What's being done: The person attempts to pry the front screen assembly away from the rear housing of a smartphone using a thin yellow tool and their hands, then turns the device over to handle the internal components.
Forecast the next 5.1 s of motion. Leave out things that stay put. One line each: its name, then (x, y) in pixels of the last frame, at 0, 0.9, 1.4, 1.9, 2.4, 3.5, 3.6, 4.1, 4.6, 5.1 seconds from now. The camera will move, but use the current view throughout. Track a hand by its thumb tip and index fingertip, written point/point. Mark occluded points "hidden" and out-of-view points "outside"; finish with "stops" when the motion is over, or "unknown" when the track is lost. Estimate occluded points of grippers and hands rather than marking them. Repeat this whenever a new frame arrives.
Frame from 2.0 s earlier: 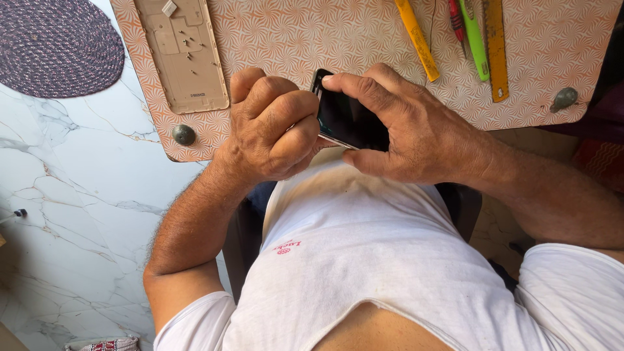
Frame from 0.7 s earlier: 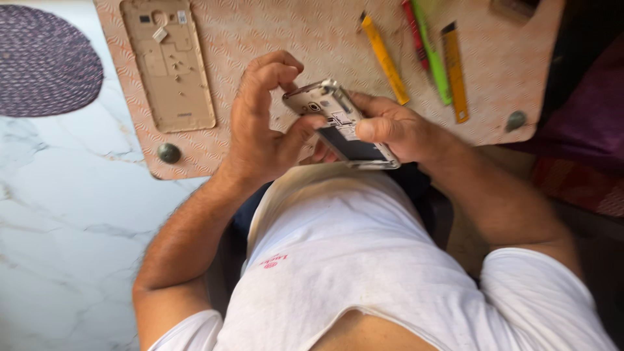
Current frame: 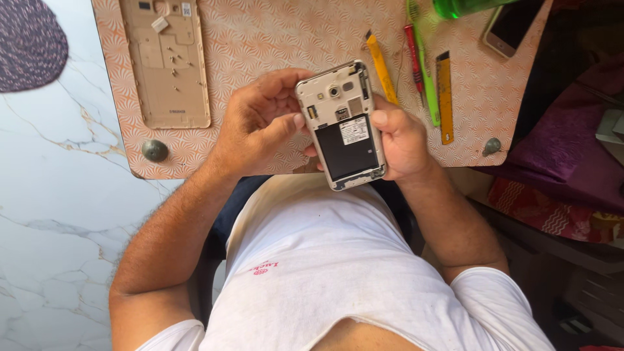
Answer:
smartphone without back cover: (341, 125) (337, 124) (355, 103) (352, 110) (349, 110) (347, 106) (349, 106) (348, 103) (315, 84) (325, 84)
left hand: (299, 119)/(313, 78) (302, 108)/(307, 69) (322, 129)/(333, 96) (312, 120)/(329, 97) (312, 124)/(326, 105) (311, 120)/(325, 99) (312, 119)/(326, 99) (314, 119)/(327, 102) (305, 101)/(310, 71) (320, 109)/(308, 91)
right hand: (377, 115)/(320, 100) (374, 125)/(335, 94) (384, 106)/(365, 68) (383, 116)/(385, 87) (412, 82)/(393, 73) (399, 80)/(391, 73) (398, 81)/(392, 72) (381, 98)/(378, 65) (338, 147)/(333, 80) (331, 145)/(346, 75)

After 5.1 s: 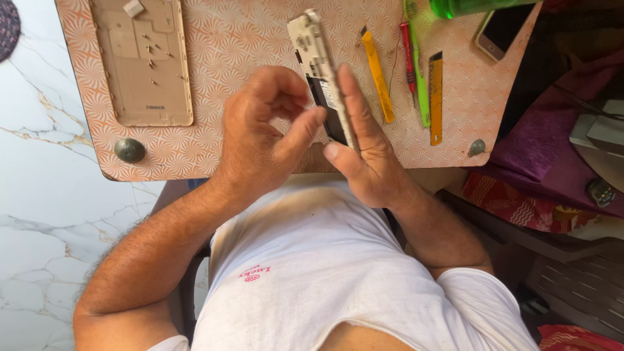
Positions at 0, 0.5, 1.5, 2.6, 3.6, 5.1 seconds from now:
smartphone without back cover: (325, 83) (307, 94) (318, 86) (318, 83) (324, 113) (313, 129)
left hand: (318, 109)/(306, 90) (312, 114)/(309, 106) (301, 126)/(302, 112) (297, 117)/(302, 75) (304, 147)/(308, 141) (308, 144)/(302, 147)
right hand: (328, 148)/(348, 75) (314, 153)/(319, 89) (307, 143)/(315, 91) (303, 136)/(341, 85) (351, 121)/(326, 96) (346, 125)/(314, 121)

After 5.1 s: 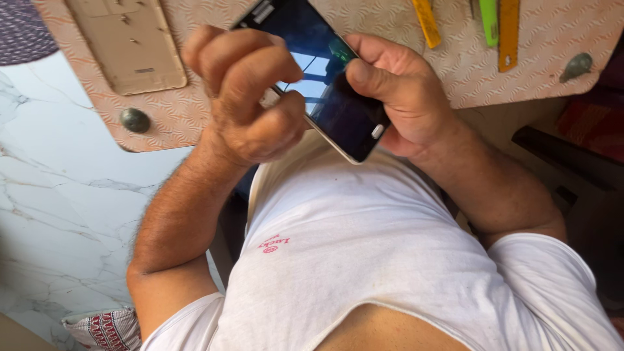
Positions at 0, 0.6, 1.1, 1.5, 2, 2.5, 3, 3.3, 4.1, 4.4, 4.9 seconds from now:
smartphone without back cover: (317, 76) (316, 80) (318, 82) (318, 81) (320, 80) (325, 78) (320, 69) (322, 68) (334, 54) (332, 48) (347, 30)
left hand: (314, 97)/(296, 105) (308, 100)/(296, 109) (309, 96)/(300, 109) (310, 96)/(301, 109) (311, 88)/(304, 99) (321, 88)/(311, 105) (332, 94)/(324, 109) (328, 96)/(327, 109) (331, 99)/(326, 102) (316, 83)/(321, 98) (298, 69)/(259, 20)
right hand: (360, 64)/(326, 62) (360, 67)/(319, 59) (362, 66)/(318, 60) (364, 64)/(315, 63) (363, 65)/(321, 73) (364, 60)/(324, 63) (365, 54)/(329, 56) (366, 54)/(334, 56) (376, 50)/(347, 43) (372, 44)/(344, 41) (390, 30)/(362, 5)

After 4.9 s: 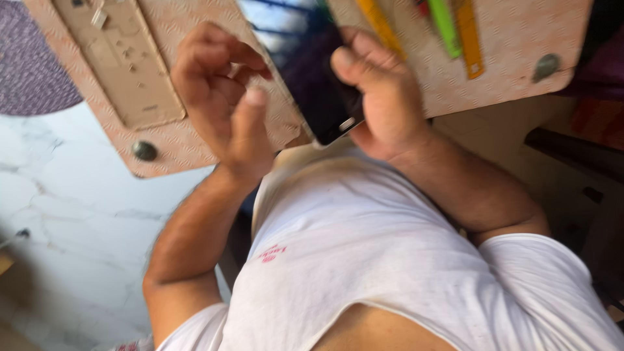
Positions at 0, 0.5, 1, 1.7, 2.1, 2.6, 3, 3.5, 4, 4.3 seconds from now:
smartphone without back cover: (304, 59) (240, 64) (246, 22) (236, 23) (217, 11) (218, 0) (234, 24) (235, 26) stops
yellow utility knife: (380, 24) (380, 24) outside (381, 124) (349, 108) (338, 60) stops
flat yellow metal blade: (469, 37) (469, 37) (469, 37) (469, 37) (469, 37) (469, 37) (436, 3) (456, 14) outside (419, 97)
left hand: (257, 96)/(223, 62) (217, 53)/(264, 23) outside outside outside outside outside outside outside outside
right hand: (340, 53)/(315, 36) (358, 31)/(379, 4) (376, 38)/outside (347, 128)/(345, 108) (331, 101)/(322, 92) (392, 26)/outside (443, 15)/outside (451, 11)/outside outside (440, 83)/(443, 51)

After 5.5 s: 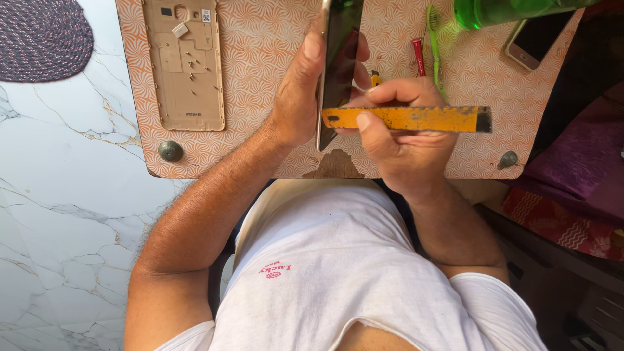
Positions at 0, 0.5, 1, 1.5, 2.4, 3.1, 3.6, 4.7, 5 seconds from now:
smartphone without back cover: (337, 63) (313, 64) (317, 63) (323, 64) (321, 70) stops
yellow utility knife: (375, 79) (375, 79) (375, 79) (375, 79) (422, 191) (370, 149) (367, 147) (357, 156) (362, 158)
flat yellow metal blade: (408, 119) (496, 97) (474, 91) stops
left hand: (306, 43)/(358, 35) (273, 25)/(332, 34) (278, 27)/(334, 34) (281, 18)/(335, 30) (275, 14)/(339, 30) (278, 13)/(340, 31) (275, 15)/(338, 31) (280, 15)/(337, 39) (278, 12)/(336, 39)
right hand: (366, 114)/(379, 97) (444, 109)/(466, 90) (458, 105)/(496, 80) (395, 109)/(414, 87) (393, 190)/(373, 158) (347, 143)/(354, 131) (345, 143)/(351, 131) (337, 151)/(344, 141) (341, 153)/(348, 143)

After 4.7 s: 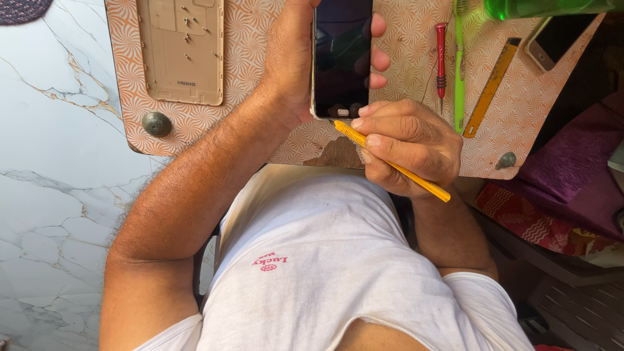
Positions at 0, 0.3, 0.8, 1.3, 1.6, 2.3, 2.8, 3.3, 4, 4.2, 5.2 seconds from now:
smartphone without back cover: (342, 49) (339, 49) (339, 51) (343, 53) (342, 49) (342, 44) (340, 41) (329, 35) (345, 52) (355, 56) (366, 71)
yellow utility knife: (390, 160) (394, 162) (398, 163) (397, 164) (396, 167) (394, 148) (381, 139) (369, 144) (404, 158) (412, 163) (430, 166)
left hand: outside/(364, 10) outside/(363, 10) outside/(364, 11) outside/(375, 26) outside outside outside (268, 7)/outside (311, 55)/outside (326, 69)/outside (343, 96)/outside
right hand: (359, 147)/(371, 138) (362, 149)/(374, 140) (365, 152)/(379, 142) (367, 163)/(377, 142) (365, 153)/(379, 144) (365, 128)/(381, 118) (354, 116)/(367, 106) (344, 118)/(356, 111) (371, 135)/(392, 128) (378, 147)/(398, 134) (394, 150)/(412, 138)

